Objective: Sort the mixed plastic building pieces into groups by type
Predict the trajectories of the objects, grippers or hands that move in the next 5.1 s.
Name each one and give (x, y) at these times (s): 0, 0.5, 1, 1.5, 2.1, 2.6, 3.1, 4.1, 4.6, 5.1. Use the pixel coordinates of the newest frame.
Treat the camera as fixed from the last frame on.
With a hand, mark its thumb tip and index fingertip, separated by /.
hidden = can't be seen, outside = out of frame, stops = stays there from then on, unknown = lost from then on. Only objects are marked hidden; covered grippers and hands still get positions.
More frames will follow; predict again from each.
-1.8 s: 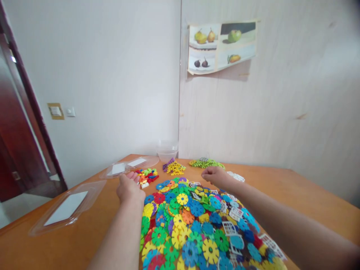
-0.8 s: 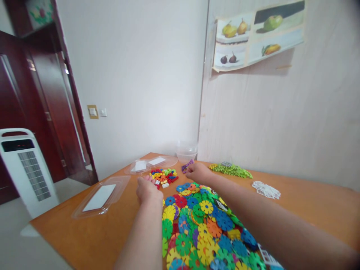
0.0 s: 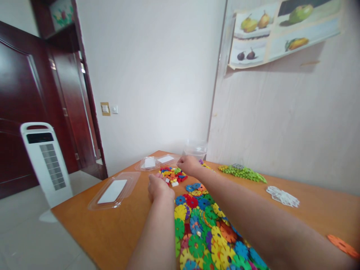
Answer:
small plastic building block: hidden hidden hidden (207, 174) (171, 167) hidden hidden hidden hidden hidden
left hand: (152, 175)/(160, 173) (157, 172)/(163, 171) (158, 172)/(164, 171) (154, 174)/(162, 173) (151, 178)/(161, 173) (151, 177)/(161, 173) (156, 172)/(163, 171) (227, 171)/(225, 176) (243, 226)/(236, 223) (229, 225)/(224, 220)
right hand: (181, 165)/(180, 167) (222, 183)/(223, 185) (250, 206)/(247, 203) (208, 179)/(210, 179) (171, 172)/(172, 169) (179, 169)/(179, 169) (248, 185)/(247, 188) (336, 247)/(321, 243) (333, 239)/(317, 237) (330, 237)/(316, 237)

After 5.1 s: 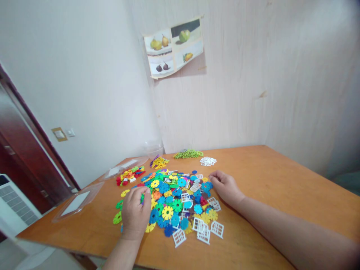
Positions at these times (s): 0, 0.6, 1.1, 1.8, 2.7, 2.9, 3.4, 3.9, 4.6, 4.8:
light blue snowflake disc: hidden hidden hidden hidden hidden (204, 187) (204, 186) (204, 186) (223, 174) (225, 176)
left hand: (149, 192)/(149, 190) (149, 192)/(148, 190) (152, 194)/(152, 191) (154, 195)/(155, 193) (174, 184)/(175, 178) (180, 181)/(182, 175) (182, 183)/(183, 178) (184, 177)/(187, 178) (190, 178)/(192, 180) (200, 184)/(202, 186)
right hand: (211, 177)/(210, 180) (207, 185)/(207, 189) (204, 196)/(204, 197) (215, 209)/(215, 205) (206, 185)/(207, 190) (206, 185)/(208, 189) (206, 184)/(207, 190) (206, 184)/(205, 188) (224, 173)/(223, 172) (226, 174)/(226, 173)

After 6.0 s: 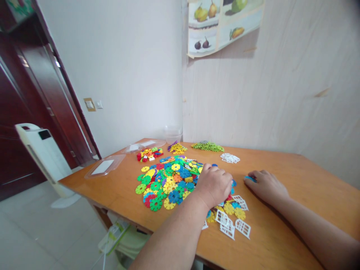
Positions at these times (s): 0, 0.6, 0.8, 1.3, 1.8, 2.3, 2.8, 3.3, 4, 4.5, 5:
yellow snowflake disc: hidden hidden hidden hidden hidden hidden hidden (219, 175) (255, 171) (249, 176) (253, 173)
left hand: (233, 183)/(228, 184) (216, 170)/(214, 172) (194, 166)/(197, 164) (181, 173)/(185, 170) unknown
right hand: (246, 178)/(248, 178) (248, 178)/(248, 175) (247, 177)/(248, 175) (247, 178)/(247, 176) (247, 177)/(247, 174) (246, 177)/(247, 174) (246, 176)/(246, 172) (224, 188)/(224, 169) (251, 173)/(252, 169) (247, 177)/(247, 173) (254, 177)/(252, 169)

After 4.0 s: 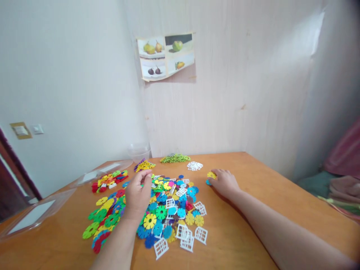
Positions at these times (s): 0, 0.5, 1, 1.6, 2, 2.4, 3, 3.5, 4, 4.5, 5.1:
blue snowflake disc: hidden hidden hidden hidden hidden (183, 196) (211, 174) (209, 179) (207, 180) stops
left hand: (150, 175)/(151, 172) (137, 180)/(138, 178) (145, 187)/(141, 184) (146, 188)/(143, 182) (170, 193)/(170, 177) (182, 200)/(181, 180) (143, 181)/(142, 179) (151, 190)/(148, 187) (147, 193)/(149, 190) (137, 188)/(142, 185) (160, 185)/(161, 181)
right hand: (210, 178)/(211, 174) (209, 183)/(209, 178) (214, 181)/(213, 173) (213, 178)/(213, 171) (190, 191)/(185, 179) (189, 196)/(183, 193) (214, 174)/(212, 175) (212, 179)/(212, 182) (209, 180)/(208, 181) (207, 181)/(204, 180) (185, 197)/(181, 188)

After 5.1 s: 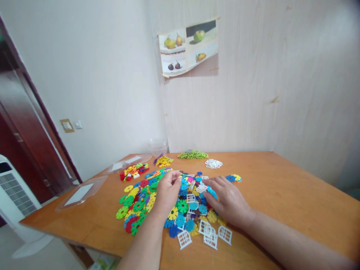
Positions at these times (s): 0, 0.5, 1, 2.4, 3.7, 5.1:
blue snowflake disc: (183, 185) (201, 197) (225, 178) (226, 184) hidden hidden
left hand: (181, 179)/(181, 175) (200, 189)/(199, 178) (175, 179)/(175, 175) (163, 177)/(167, 176) (169, 176)/(171, 179) (168, 178)/(169, 180)
right hand: (207, 193)/(202, 183) (202, 205)/(199, 193) (223, 181)/(223, 175) (220, 183)/(220, 179) (205, 181)/(207, 176) (216, 178)/(212, 173)

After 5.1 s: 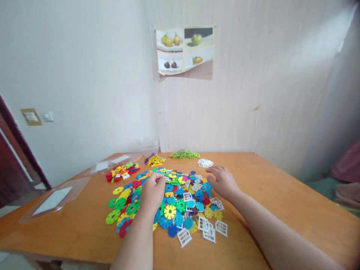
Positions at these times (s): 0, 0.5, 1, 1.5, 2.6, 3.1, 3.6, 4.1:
left hand: (164, 178)/(165, 180) (170, 189)/(170, 185) (165, 183)/(169, 182) (166, 176)/(168, 173) (170, 174)/(169, 174) (168, 173)/(168, 174) (167, 173)/(167, 174) (174, 175)/(175, 176)
right hand: (210, 177)/(206, 172) (199, 183)/(196, 181) (197, 185)/(193, 183) (192, 186)/(189, 181) (228, 181)/(225, 173) (227, 183)/(223, 178) (218, 178)/(214, 176) (206, 203)/(205, 198)

